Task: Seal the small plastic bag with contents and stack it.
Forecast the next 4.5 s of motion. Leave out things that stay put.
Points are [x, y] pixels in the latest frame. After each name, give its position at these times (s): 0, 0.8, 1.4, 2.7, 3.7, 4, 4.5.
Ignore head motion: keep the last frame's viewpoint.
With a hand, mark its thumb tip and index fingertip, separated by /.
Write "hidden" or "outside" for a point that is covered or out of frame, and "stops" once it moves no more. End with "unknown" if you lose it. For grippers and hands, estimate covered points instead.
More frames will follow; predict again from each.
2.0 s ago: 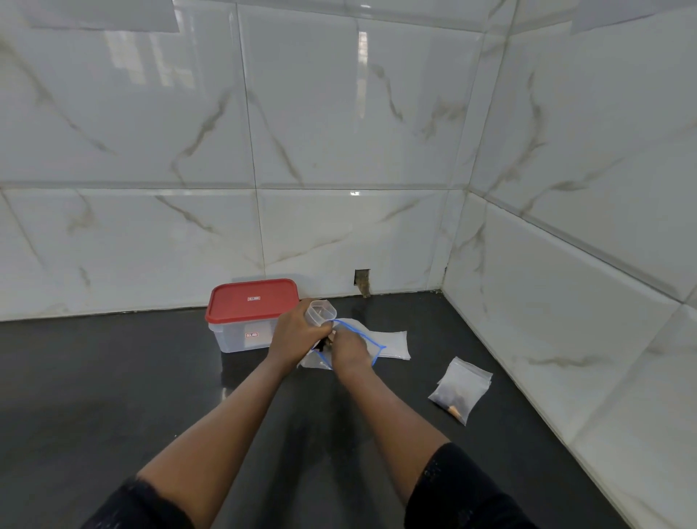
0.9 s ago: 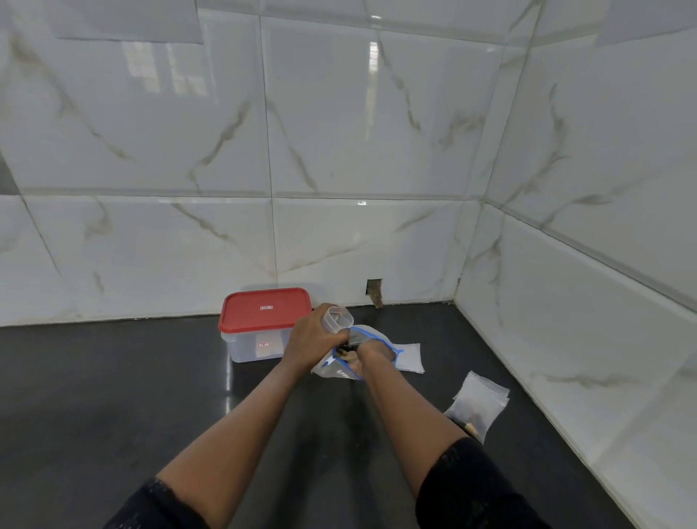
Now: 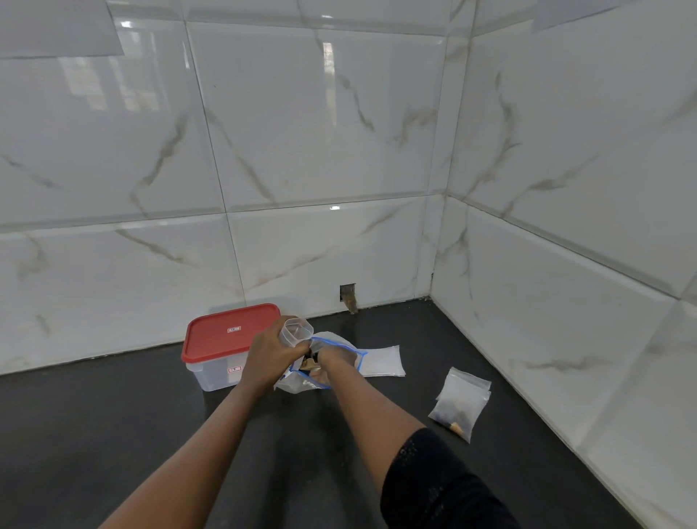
small clear plastic cup: [296, 333] [295, 334] [296, 334] [319, 336] [303, 328] [310, 330] [311, 336]
clear zip bag with blue seal: [320, 362] [319, 364] [320, 365] [341, 370] [322, 360] [328, 363] [331, 372]
left hand: [310, 341]/[303, 324] [311, 343]/[303, 326] [311, 344]/[303, 327] [329, 347]/[320, 326] [319, 339]/[310, 320] [319, 341]/[314, 322] [324, 345]/[315, 327]
right hand: [323, 350]/[322, 349] [316, 353]/[310, 360] [317, 347]/[318, 346] [346, 360]/[345, 361] [312, 347]/[312, 350] [325, 348]/[324, 351] [333, 357]/[338, 362]

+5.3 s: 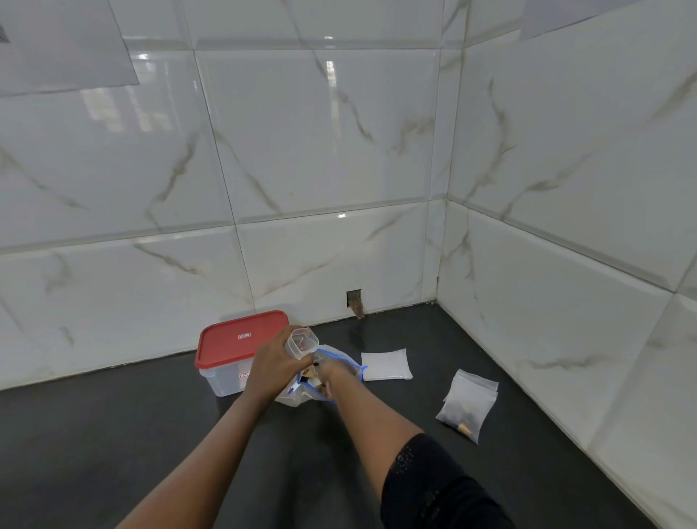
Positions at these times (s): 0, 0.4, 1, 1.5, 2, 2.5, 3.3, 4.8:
small clear plastic cup: [302, 344] [304, 340] [311, 340] [316, 336] [314, 335] [321, 343] [310, 341] [313, 346]
clear zip bag with blue seal: [320, 374] [322, 372] [331, 374] [336, 372] [332, 370] [341, 376] [331, 372] [341, 377]
small wooden spoon: [309, 373] [312, 370] [319, 371] [322, 367] [341, 361] [334, 376] [325, 374] [379, 361]
left hand: [313, 355]/[307, 333] [315, 352]/[309, 330] [324, 352]/[317, 331] [326, 345]/[320, 326] [326, 342]/[316, 323] [335, 354]/[326, 334] [323, 354]/[317, 331] [337, 362]/[319, 334]
right hand: [314, 361]/[308, 363] [305, 363]/[304, 366] [325, 360]/[323, 366] [334, 359]/[330, 362] [360, 367]/[366, 355] [347, 364]/[348, 362] [329, 360]/[329, 357] [421, 347]/[406, 351]

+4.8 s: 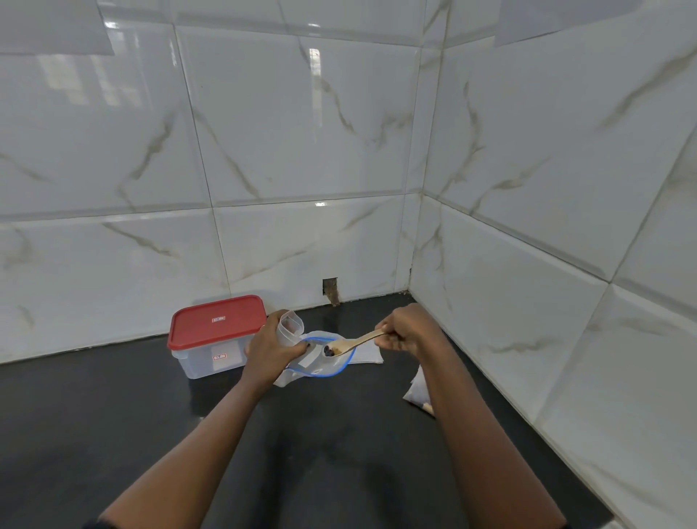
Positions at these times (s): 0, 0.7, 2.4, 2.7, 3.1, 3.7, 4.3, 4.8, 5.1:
small clear plastic cup: [290, 328] [291, 329] [275, 316] [273, 315] [275, 314] [273, 314] [280, 316] [279, 322] [281, 326]
clear zip bag with blue seal: [316, 358] [319, 356] [299, 345] [295, 344] [296, 346] [294, 346] [302, 347] [297, 352] [303, 351]
small wooden spoon: [353, 342] [307, 315] [294, 350] [288, 348] [288, 349] [287, 346] [290, 345] [301, 348] [313, 348]
left hand: [312, 343]/[295, 317] [312, 342]/[297, 315] [286, 327]/[283, 308] [284, 327]/[281, 306] [286, 326]/[284, 306] [285, 324]/[282, 305] [290, 326]/[286, 305] [296, 332]/[286, 315] [297, 335]/[287, 316]
right hand: [392, 330]/[378, 333] [334, 306]/[318, 299] [296, 340]/[297, 339] [282, 335]/[284, 335] [296, 333]/[295, 333] [290, 331]/[289, 332] [299, 331]/[298, 329] [310, 344]/[321, 336] [327, 344]/[328, 336]

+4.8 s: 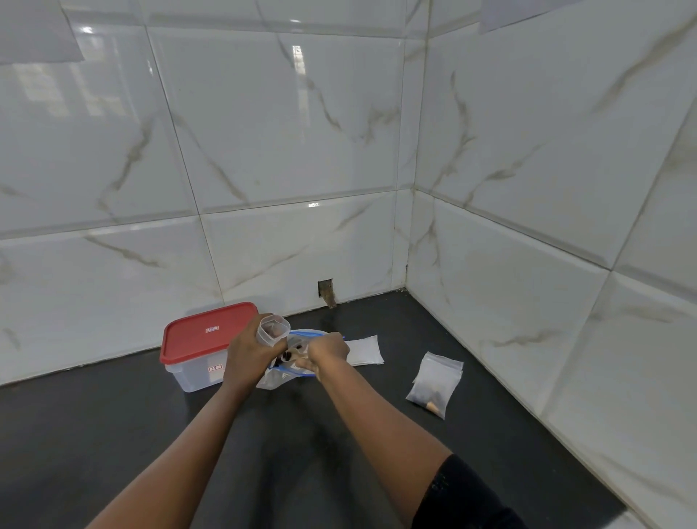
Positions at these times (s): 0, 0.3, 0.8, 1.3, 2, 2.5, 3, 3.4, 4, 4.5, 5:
clear zip bag with blue seal: [294, 359] [301, 358] [302, 360] [309, 361] [300, 353] [287, 358] [287, 359] [284, 361] [287, 360] [304, 357] [294, 363]
small wooden spoon: [298, 354] [310, 354] [336, 342] [295, 323] [322, 331] [286, 359] [283, 363] [280, 365] [283, 357] [297, 357] [287, 359]
left hand: [292, 339]/[281, 321] [293, 342]/[282, 323] [290, 348]/[273, 321] [296, 352]/[278, 322] [290, 339]/[272, 311] [284, 340]/[276, 314] [282, 341]/[273, 315] [276, 342]/[269, 315] [284, 339]/[275, 313] [301, 339]/[290, 311] [283, 345]/[278, 316]
right hand: [308, 350]/[319, 341] [325, 349]/[325, 341] [374, 328]/[358, 333] [326, 321]/[313, 311] [351, 309]/[345, 310] [293, 356]/[288, 355] [291, 358]/[288, 357] [279, 353]/[275, 356] [291, 348]/[281, 347] [296, 347]/[302, 349] [285, 348]/[277, 352]

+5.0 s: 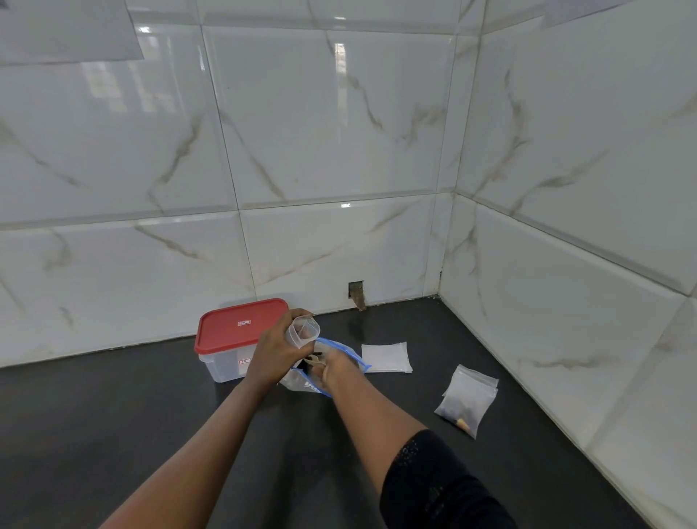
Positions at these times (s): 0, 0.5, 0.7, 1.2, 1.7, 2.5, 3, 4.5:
right hand: [314, 348]/[306, 352] [323, 352]/[312, 351] [314, 350]/[308, 353] [323, 351]/[318, 351] [331, 349]/[326, 346] [305, 349]/[306, 354] [320, 352]/[315, 353] [340, 364]/[332, 354]

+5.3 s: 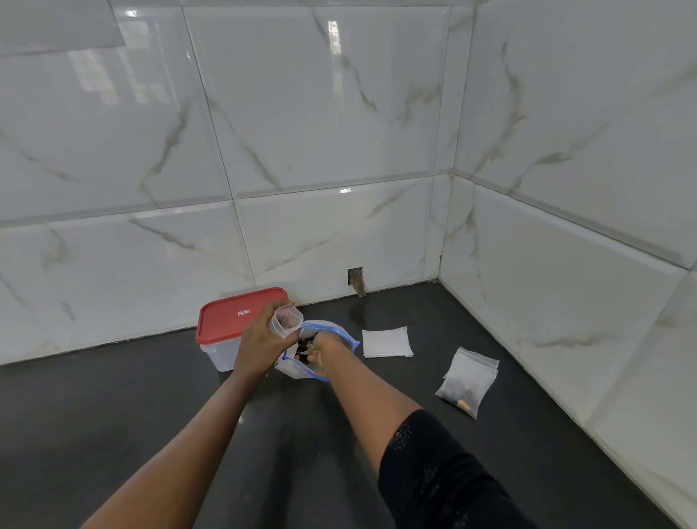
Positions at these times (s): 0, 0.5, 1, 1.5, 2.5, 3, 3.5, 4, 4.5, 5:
small clear plastic cup: [286, 321] [288, 318] [288, 319] [288, 322] [306, 326] [319, 321] [326, 312] [335, 314] [331, 313] [338, 318]
clear zip bag with blue seal: [315, 350] [315, 347] [316, 349] [316, 353] [330, 357] [343, 352] [351, 346] [361, 343] [358, 342] [352, 348]
small wooden spoon: [306, 353] [308, 345] [307, 343] [305, 349] [318, 360] [342, 353] [376, 339] [368, 303] [347, 301] [366, 352]
left hand: [305, 329]/[289, 303] [308, 326]/[293, 301] [306, 326]/[292, 302] [308, 330]/[293, 303] [324, 334]/[309, 309] [333, 331]/[321, 305] [344, 320]/[326, 295] [353, 327]/[334, 298] [348, 322]/[327, 296] [350, 334]/[339, 305]
right hand: [305, 337]/[301, 339] [315, 336]/[306, 335] [313, 340]/[309, 337] [325, 340]/[315, 335] [343, 354]/[330, 345] [365, 350]/[365, 348] [404, 332]/[404, 324] [400, 304]/[393, 297] [378, 295]/[366, 286] [391, 332]/[388, 336]

